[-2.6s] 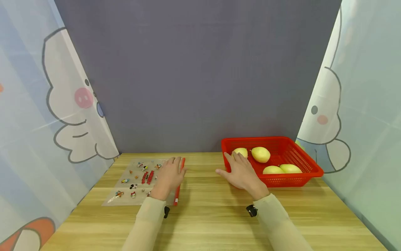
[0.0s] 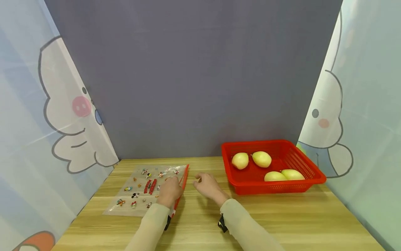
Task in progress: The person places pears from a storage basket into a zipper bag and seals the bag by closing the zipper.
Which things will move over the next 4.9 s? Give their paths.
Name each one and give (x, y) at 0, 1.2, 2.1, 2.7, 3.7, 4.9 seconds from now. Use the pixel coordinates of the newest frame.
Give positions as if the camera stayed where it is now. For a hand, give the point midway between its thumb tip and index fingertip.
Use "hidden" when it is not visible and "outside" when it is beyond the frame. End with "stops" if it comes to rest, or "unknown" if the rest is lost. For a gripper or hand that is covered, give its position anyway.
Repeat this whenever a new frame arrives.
clear zipper bag with red seal and cartoon print: (148, 190) (157, 188) (161, 182) (184, 174) (186, 175) (188, 179)
left hand: (177, 191) (184, 183) (192, 171) (177, 159) (164, 165) (169, 161)
right hand: (192, 183) (190, 186) (198, 183) (203, 176) (216, 167) (221, 161)

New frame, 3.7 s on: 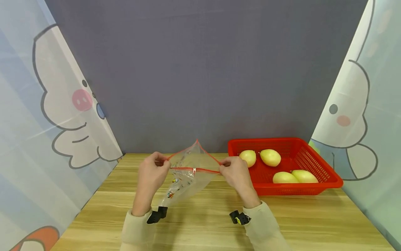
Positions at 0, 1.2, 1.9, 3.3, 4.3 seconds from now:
clear zipper bag with red seal and cartoon print: (187, 176) (190, 182) (191, 184) (186, 184) (184, 185)
left hand: (164, 165) (169, 161) (174, 160) stops
right hand: (220, 168) (225, 162) (224, 163) (227, 167) (261, 160)

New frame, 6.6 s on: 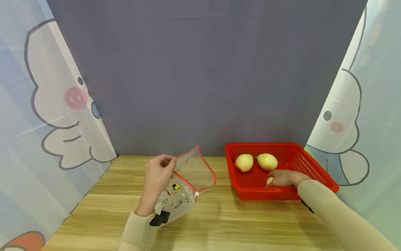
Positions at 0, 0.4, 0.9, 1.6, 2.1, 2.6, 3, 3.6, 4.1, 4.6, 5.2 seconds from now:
pale yellow pear: (271, 181) (269, 179) (273, 177) (266, 163) (262, 160) (257, 155) (250, 155) (242, 159) (233, 163) (224, 164) (214, 167)
right hand: (270, 186) (269, 184) (265, 174) (263, 165) (260, 161) (254, 157) (247, 156) (237, 158) (227, 161) (217, 162) (207, 165)

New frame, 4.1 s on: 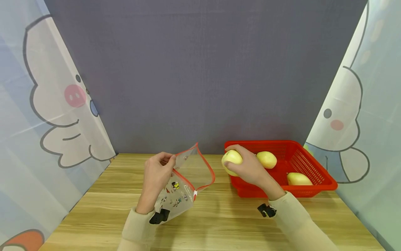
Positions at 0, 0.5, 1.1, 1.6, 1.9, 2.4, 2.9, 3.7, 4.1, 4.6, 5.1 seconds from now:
pale yellow pear: (232, 161) (223, 163) (213, 166) (209, 168) (208, 168) (206, 174) (171, 204) stops
right hand: (226, 159) (216, 160) (206, 163) (202, 166) (199, 168) (200, 166) (202, 164) (207, 167) (216, 165) (228, 163) unknown

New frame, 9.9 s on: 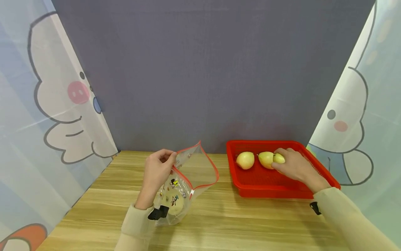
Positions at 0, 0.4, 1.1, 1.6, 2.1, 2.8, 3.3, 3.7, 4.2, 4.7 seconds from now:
pale yellow pear: (279, 160) (271, 161) (259, 160) (248, 157) (237, 157) (222, 161) (213, 166) (214, 166) (213, 168) (209, 170)
right hand: (276, 162) (268, 162) (254, 158) (242, 155) (230, 154) (213, 157) (204, 163) (205, 164) (203, 165) (200, 167)

